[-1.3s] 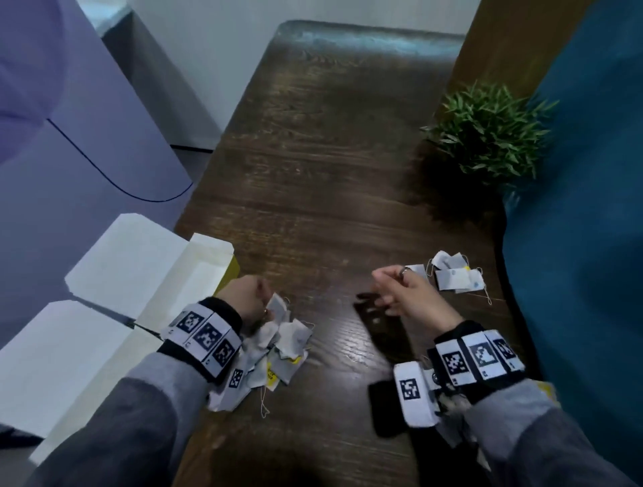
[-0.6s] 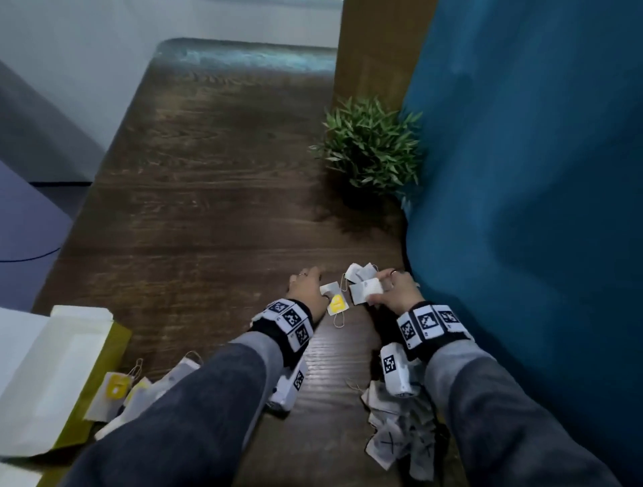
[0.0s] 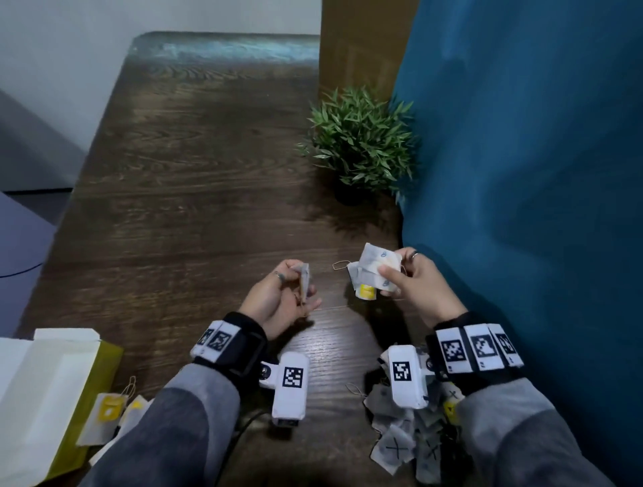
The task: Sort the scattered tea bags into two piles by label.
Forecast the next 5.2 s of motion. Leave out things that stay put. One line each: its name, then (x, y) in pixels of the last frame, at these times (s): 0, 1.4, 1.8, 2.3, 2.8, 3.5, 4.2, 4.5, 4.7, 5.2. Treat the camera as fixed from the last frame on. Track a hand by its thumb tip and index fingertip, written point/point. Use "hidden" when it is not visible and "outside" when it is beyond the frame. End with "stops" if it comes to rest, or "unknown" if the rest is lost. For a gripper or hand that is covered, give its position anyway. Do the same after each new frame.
folded white tea bag: (304, 282) (348, 265) (356, 255) (303, 268) (209, 287) (198, 308) (180, 317) (184, 316) (187, 324) (122, 397)
small bunch of white tea bags: (380, 265) (405, 360) (394, 367) hidden hidden hidden hidden hidden hidden hidden
tea bag with yellow tag: (363, 284) (363, 284) (363, 284) (341, 289) (279, 285) (260, 293) (259, 307) (260, 318) (257, 324) (239, 337)
white tea bag with small stamp: hidden hidden hidden (334, 278) (311, 291) (321, 296) (314, 308) (312, 313) (305, 318) (263, 360)
left hand: (301, 275)/(304, 268) (347, 277)/(352, 275) (358, 270)/(354, 262) (324, 286)/(311, 275) (261, 286)/(236, 286) (255, 311)/(223, 302) (252, 287)/(221, 303) (250, 314)/(218, 303) (243, 324)/(219, 312) (161, 331)/(164, 344)
right hand: (379, 266)/(388, 266) (414, 353)/(401, 350) (404, 340)/(404, 327) (344, 296)/(345, 278) (325, 294)/(324, 293) (321, 287)/(329, 270) (281, 311)/(269, 308) (299, 299)/(301, 280) (307, 294)/(304, 290) (252, 332)/(254, 331)

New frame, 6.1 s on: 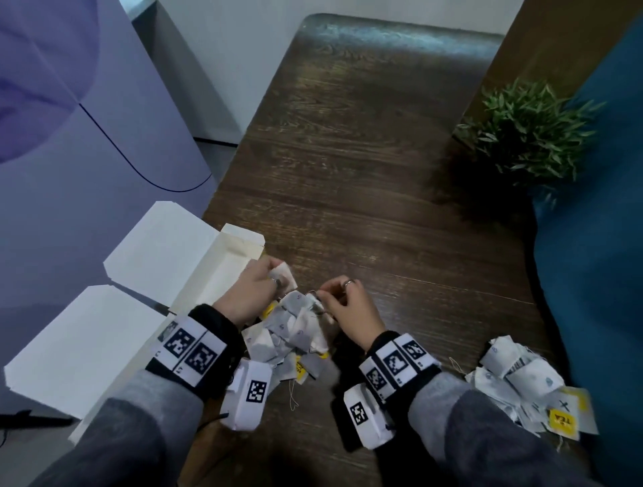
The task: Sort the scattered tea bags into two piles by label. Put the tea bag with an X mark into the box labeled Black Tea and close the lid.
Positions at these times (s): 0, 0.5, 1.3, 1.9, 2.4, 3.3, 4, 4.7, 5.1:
yellow Lipton box labeled Black Tea: (211, 267) (211, 267) (213, 266) (407, 257) (420, 273) (423, 284) (426, 289) (428, 303) (428, 301)
white tea bags with blue stamps: hidden hidden hidden hidden hidden hidden hidden (598, 379) outside
left hand: (279, 274)/(290, 272) (302, 308)/(310, 299) (254, 276)/(259, 257) (413, 288)/(439, 283) (385, 262)/(376, 221) (377, 271)/(408, 261) (398, 246)/(406, 257) (399, 262)/(410, 262) (399, 259)/(407, 259)
right hand: (317, 290)/(320, 291) (376, 294)/(373, 296) (374, 311)/(373, 312) (456, 264)/(455, 249) (462, 290)/(459, 255) (459, 285)/(458, 276) (520, 269)/(508, 262) (508, 374)/(513, 356) (520, 316)/(529, 305)

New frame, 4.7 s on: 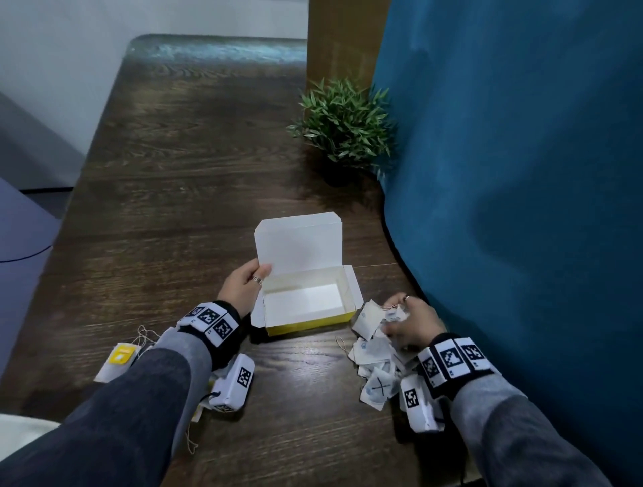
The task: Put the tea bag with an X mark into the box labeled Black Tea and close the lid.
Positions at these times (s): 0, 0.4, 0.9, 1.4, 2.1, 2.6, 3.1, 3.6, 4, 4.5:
yellow Lipton box labeled Black Tea: (304, 293) (305, 291) (302, 287) (301, 282) (298, 280) (297, 281) (305, 279) (292, 278) (280, 276) (286, 271)
white tea bags with blue stamps: (394, 314) (389, 257) (275, 277) stops
handful of tea bags with a yellow tag: (370, 320) (370, 320) (370, 320) (373, 308) (297, 269) (294, 269) (287, 270) stops
bunch of X-marked tea bags with yellow tags: hidden hidden hidden hidden hidden hidden hidden hidden (392, 372) (369, 324)
white tea bag with X mark: (379, 388) (379, 388) (379, 388) (379, 388) (379, 388) (379, 388) (379, 388) (367, 388) (308, 320) (308, 320)
left hand: (268, 264)/(278, 261) (267, 262)/(277, 259) (264, 258)/(273, 258) (262, 256)/(272, 255) (263, 257)/(272, 257) (263, 258)/(271, 258) (266, 255)/(273, 259) (251, 254)/(259, 253) (238, 251)/(249, 252) (247, 247)/(255, 247)
right hand: (384, 330)/(385, 313) (369, 280)/(370, 268) (355, 259)/(351, 255) (374, 317)/(377, 303) (297, 271)/(309, 266) (316, 271)/(315, 259) (382, 278)/(391, 265) (355, 382)/(362, 318) (378, 300)/(386, 315) (374, 290)/(371, 303)

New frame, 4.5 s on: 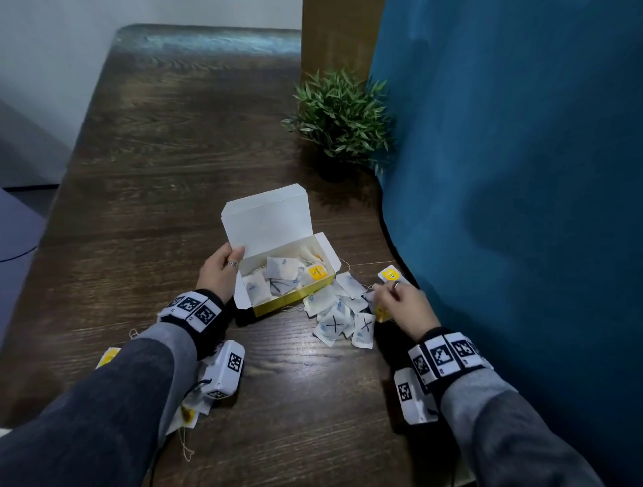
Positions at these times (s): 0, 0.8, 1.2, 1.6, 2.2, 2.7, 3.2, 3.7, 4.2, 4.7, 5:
bunch of X-marked tea bags with yellow tags: (368, 323) (360, 330) (368, 291) (269, 264) (281, 274) (280, 267) (280, 267) (280, 267) (280, 267) hidden hidden
small bunch of tea bags with yellow tag: hidden hidden hidden hidden (362, 279) (358, 278) (346, 319) (333, 318) (312, 236) (256, 283) (261, 284)
left hand: (241, 246)/(250, 246) (231, 257)/(240, 262) (230, 257)/(239, 258) (233, 258)/(241, 262) (232, 255)/(242, 257) (232, 253)/(241, 251) stops
right hand: (372, 289)/(370, 302) (354, 337)/(354, 317) (372, 287)/(368, 275) (280, 256)/(273, 239) (271, 308)/(284, 312) (349, 290)/(360, 263) (333, 329)/(340, 311) (331, 325)/(335, 317) (302, 250)/(312, 234) (260, 285)/(269, 282) (335, 244)/(334, 242)

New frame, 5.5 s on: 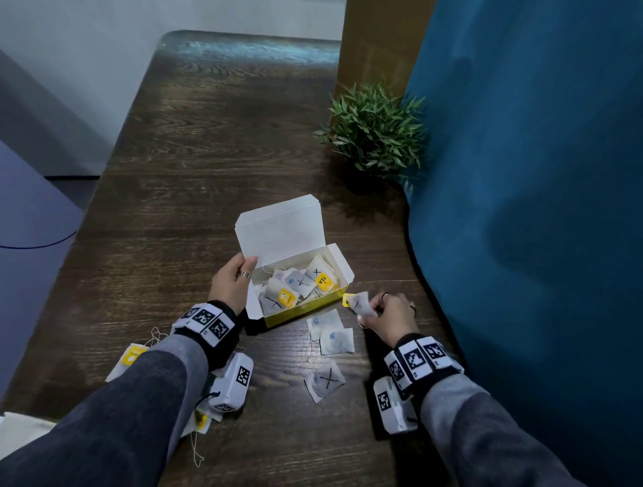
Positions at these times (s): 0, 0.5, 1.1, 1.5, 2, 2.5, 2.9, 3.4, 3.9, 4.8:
yellow Lipton box labeled Black Tea: (294, 279) (295, 280) (293, 280) (289, 279) (291, 279) (295, 277) (297, 279) (299, 279) (328, 267) (327, 272)
bunch of white tea bags with X and blue marks: (361, 304) (339, 336) (350, 295) (314, 278) (313, 272) (302, 273) (302, 273) hidden hidden hidden
white tea bag with X mark: (325, 381) (325, 381) (325, 381) (325, 381) (325, 381) (325, 381) (319, 354) (316, 279) (316, 279) hidden
left hand: (252, 256)/(260, 255) (252, 256)/(260, 259) (252, 258)/(260, 261) (252, 258)/(260, 261) (252, 257)/(260, 260) (251, 254)/(260, 258) (255, 258)/(259, 267) (263, 263)/(253, 258) (288, 265)/(278, 249) (311, 301)/(295, 243)
right hand: (360, 320)/(369, 314) (339, 338)/(346, 327) (355, 295)/(359, 289) (324, 260)/(316, 261) (320, 268)/(317, 265) (292, 347)/(298, 334) (324, 354)/(316, 348) (331, 263)/(339, 249) (364, 266)/(365, 254) (338, 295)/(345, 251)

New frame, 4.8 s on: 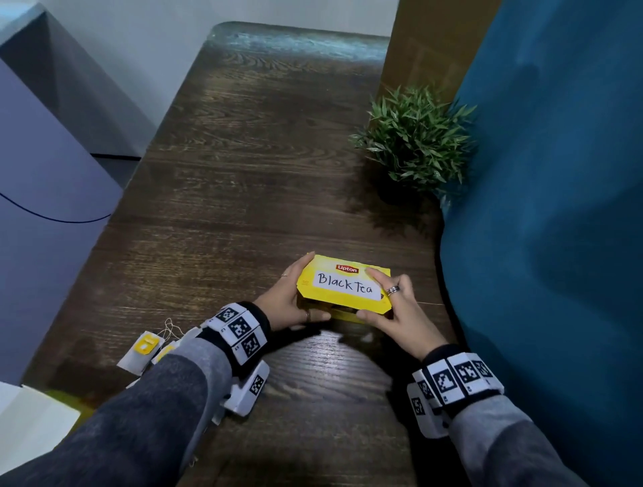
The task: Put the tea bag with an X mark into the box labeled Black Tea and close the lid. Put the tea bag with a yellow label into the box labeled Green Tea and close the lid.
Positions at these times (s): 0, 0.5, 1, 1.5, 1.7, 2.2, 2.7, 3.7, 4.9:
yellow Lipton box labeled Black Tea: (345, 286) (346, 285) (347, 283) (350, 285) (350, 279) (381, 273) stops
second yellow tea box with white interior: (32, 422) (32, 422) (32, 422) (32, 422) (32, 422) (32, 422) (32, 422) (112, 288) (256, 276)
left hand: (324, 315)/(315, 251) (320, 298)/(322, 256) (318, 289)/(322, 254) (325, 306)/(323, 260) (333, 301)/(308, 254) (348, 308)/(340, 268) (115, 231)/(121, 206) (57, 277)/(64, 240) (208, 274)/(220, 247)
right hand: (353, 313)/(367, 265) (356, 305)/(362, 264) (358, 300)/(363, 262) (351, 317)/(364, 271) (362, 302)/(375, 264) (379, 292)/(403, 264) (206, 306)/(195, 293) (200, 258)/(203, 279) (307, 256)/(303, 262)

